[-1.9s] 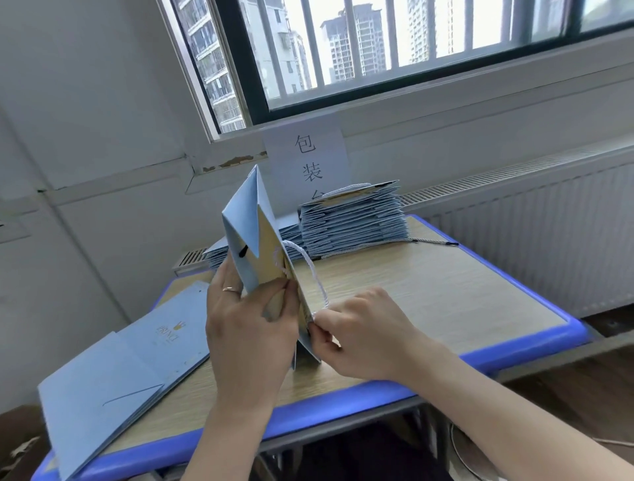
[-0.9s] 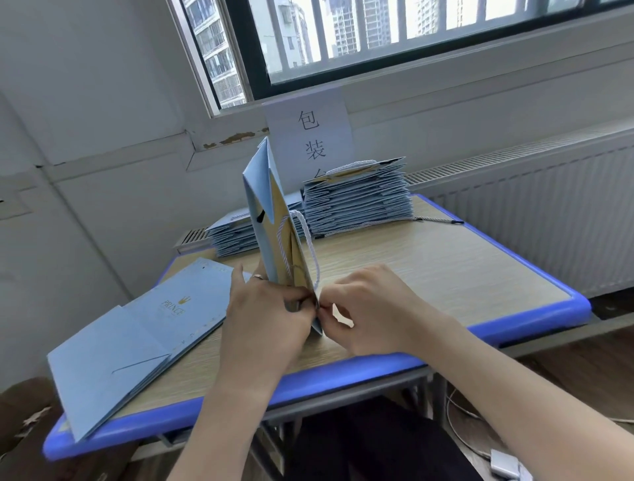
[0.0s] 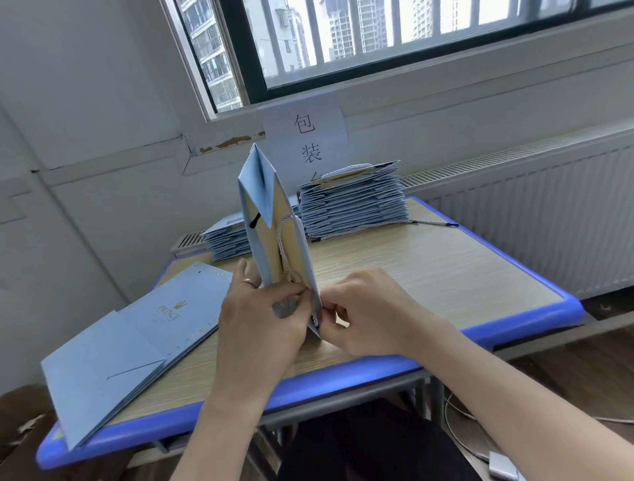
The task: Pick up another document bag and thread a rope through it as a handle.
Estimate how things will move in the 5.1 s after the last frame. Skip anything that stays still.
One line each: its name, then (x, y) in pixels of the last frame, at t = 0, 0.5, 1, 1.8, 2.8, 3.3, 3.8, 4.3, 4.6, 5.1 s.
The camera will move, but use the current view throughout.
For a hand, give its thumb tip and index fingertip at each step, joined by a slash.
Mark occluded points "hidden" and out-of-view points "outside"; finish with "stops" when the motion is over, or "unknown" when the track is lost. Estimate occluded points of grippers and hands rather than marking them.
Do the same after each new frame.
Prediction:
light blue paper document bag: (276, 238) (270, 238) (270, 238) (265, 237) (265, 236) (267, 234) (265, 236) (265, 236) (271, 237) (263, 238)
white rope handle with black tips: (306, 254) (301, 256) (298, 257) (294, 256) (293, 256) (291, 256) (291, 257) (291, 254) (292, 253) (285, 258)
left hand: (311, 292)/(318, 294) (278, 254)/(281, 254) (284, 267)/(293, 270) (311, 292)/(327, 280) (277, 268)/(261, 245) (277, 255)/(287, 256) (275, 260)/(283, 277) (285, 271)/(284, 278) (283, 275)/(249, 279) (270, 269)/(274, 286)
right hand: (323, 313)/(343, 320) (323, 314)/(348, 322) (310, 298)/(342, 322) (316, 319)/(343, 326) (316, 318)/(344, 324) (310, 315)/(344, 322) (312, 305)/(340, 322) (308, 305)/(337, 323) (305, 307)/(335, 323) (297, 307)/(318, 319)

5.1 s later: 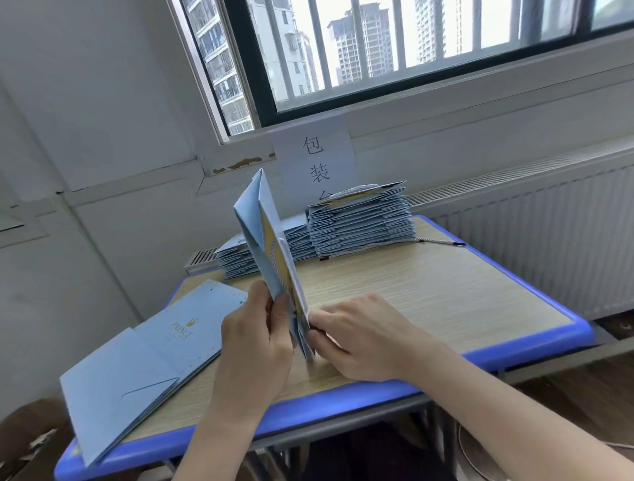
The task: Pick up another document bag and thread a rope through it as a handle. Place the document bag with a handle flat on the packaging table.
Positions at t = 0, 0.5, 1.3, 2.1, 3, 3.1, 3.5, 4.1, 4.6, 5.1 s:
light blue paper document bag: (274, 260) (222, 270) (251, 282) (215, 197) (252, 224) (258, 225) (257, 230) (257, 229) (260, 231) (260, 234)
white rope handle with black tips: (295, 280) (232, 287) (269, 312) (230, 215) (250, 233) (256, 238) (261, 245) (259, 245) (265, 248) (264, 250)
left hand: (280, 290)/(284, 306) (238, 306)/(249, 303) (218, 326)/(224, 327) (164, 229)/(179, 239) (226, 226)/(226, 237) (245, 228)/(236, 227) (260, 242)/(248, 255) (243, 243)/(244, 257) (242, 252)/(240, 253) (244, 256)/(237, 252)
right hand: (307, 327)/(327, 339) (306, 295)/(315, 316) (323, 293)/(333, 311) (278, 196)/(292, 219) (267, 221)/(280, 230) (268, 228)/(281, 232) (266, 239)/(282, 240) (275, 236)/(290, 239) (298, 248)/(289, 247) (294, 249)/(284, 251)

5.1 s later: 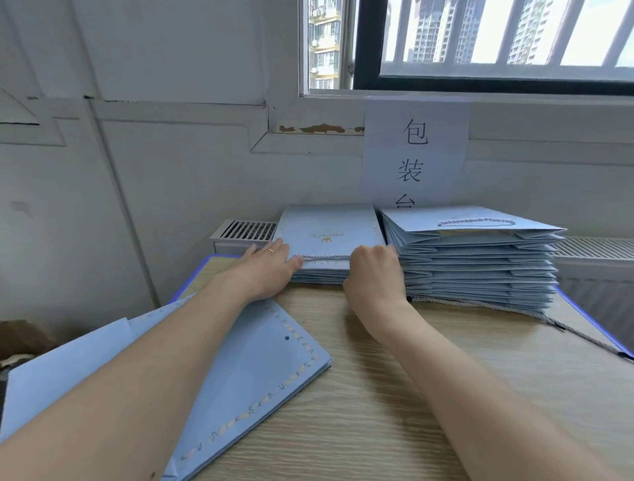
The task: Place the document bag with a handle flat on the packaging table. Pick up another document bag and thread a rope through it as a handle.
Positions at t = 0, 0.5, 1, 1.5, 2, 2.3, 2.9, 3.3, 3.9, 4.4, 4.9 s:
light blue paper document bag: (327, 235) (325, 235) (326, 236) (325, 239) (324, 237) (328, 225) (406, 275) stops
white rope handle with black tips: (326, 258) (323, 257) (325, 258) (324, 256) (321, 257) (324, 242) (329, 240) (329, 240) hidden hidden hidden
light blue paper document bag: (188, 375) (188, 375) (188, 375) (188, 375) (188, 375) (188, 375) (135, 405) (163, 448) (293, 395) (338, 380) (394, 361)
left hand: (295, 255)/(284, 242) (309, 261)/(285, 241) (285, 255)/(283, 244) (298, 252)/(290, 248) (288, 251)/(287, 240) (287, 232)/(283, 230) (289, 394)/(250, 350) (312, 462)/outside unknown
right hand: (369, 273)/(360, 276) (329, 255)/(355, 263) (375, 269)/(370, 276) (363, 262)/(370, 269) (356, 262)/(361, 272) (365, 263)/(357, 249) (424, 341)/(399, 328) (386, 393)/(359, 331) (418, 408)/(446, 446) (389, 460)/(360, 382) (388, 477)/(389, 372)

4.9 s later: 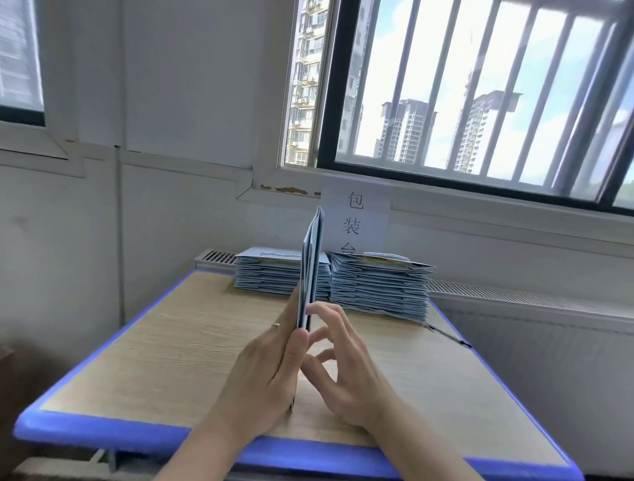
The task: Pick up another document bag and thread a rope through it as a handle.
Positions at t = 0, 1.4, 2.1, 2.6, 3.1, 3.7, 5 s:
light blue paper document bag: (307, 293) (290, 290) stops
left hand: (305, 330)/(317, 290) (275, 315)/(288, 276) (280, 322)/(299, 283) (280, 324)/(298, 283) (280, 325)/(298, 284) (278, 326)/(296, 287) (278, 321)/(298, 288)
right hand: (299, 346)/(306, 303) (381, 299)/(369, 288) (360, 316)/(353, 295) (369, 320)/(369, 310) (381, 319)/(390, 312) (382, 321)/(391, 312) (314, 343)/(322, 338)

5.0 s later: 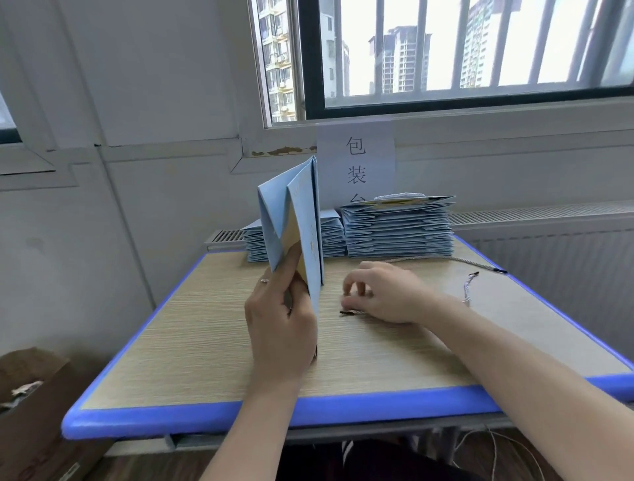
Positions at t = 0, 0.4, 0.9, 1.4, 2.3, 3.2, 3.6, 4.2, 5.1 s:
light blue paper document bag: (300, 248) (294, 248) (292, 249) (311, 240) (315, 239) (332, 247) (328, 244) stops
white rope handle with black tips: (464, 298) (462, 297) (467, 284) (383, 299) (398, 300) (363, 288) (356, 277) (345, 269) (351, 272)
left hand: (290, 284)/(305, 246) (281, 288)/(298, 245) (275, 255)/(283, 232) (300, 235)/(293, 214) (317, 233)/(327, 215) (323, 260)/(329, 268) (324, 293)/(327, 313) (326, 305)/(318, 330) (332, 307)/(357, 295)
right hand: (337, 300)/(345, 293) (353, 300)/(356, 302) (358, 259)/(357, 264) (325, 231)/(326, 236) (323, 217)/(334, 232) (339, 303)/(349, 298) (335, 313)/(352, 312) (367, 297)/(351, 303) (349, 309)/(349, 306)

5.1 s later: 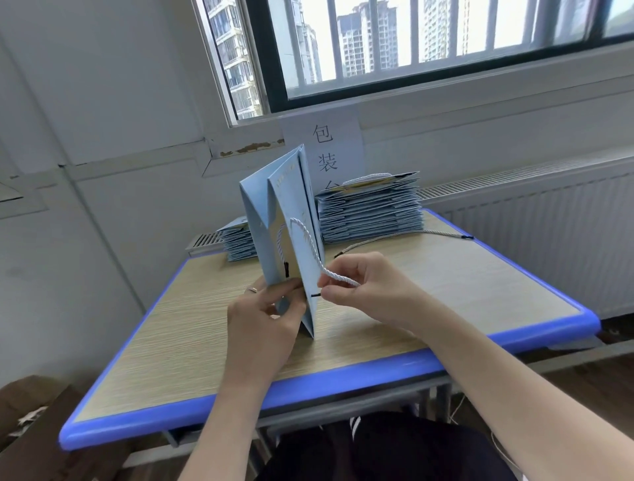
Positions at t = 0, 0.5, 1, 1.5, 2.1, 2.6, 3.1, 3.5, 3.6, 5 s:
light blue paper document bag: (288, 236) (292, 237) (286, 236) (295, 234) (296, 235) (293, 232) (302, 230) (297, 234) (292, 234) (300, 232)
white rope handle with black tips: (318, 258) (322, 255) (323, 257) (327, 258) (328, 258) (323, 256) (328, 252) (334, 241) (328, 240) (321, 251)
left hand: (304, 293)/(321, 278) (314, 295)/(321, 279) (309, 303)/(323, 295) (316, 307)/(326, 304) (320, 310)/(327, 307) (296, 261)/(293, 287) (303, 241)/(307, 257) (305, 279)/(308, 290) (301, 284)/(302, 295) (310, 260)/(306, 280)
right hand: (320, 292)/(318, 289) (314, 290)/(318, 287) (309, 319)/(336, 306) (313, 327)/(318, 300) (329, 322)/(330, 308) (336, 321)/(340, 310) (337, 319)/(336, 300) (312, 311)/(341, 287) (316, 307)/(349, 306) (325, 305)/(359, 321)

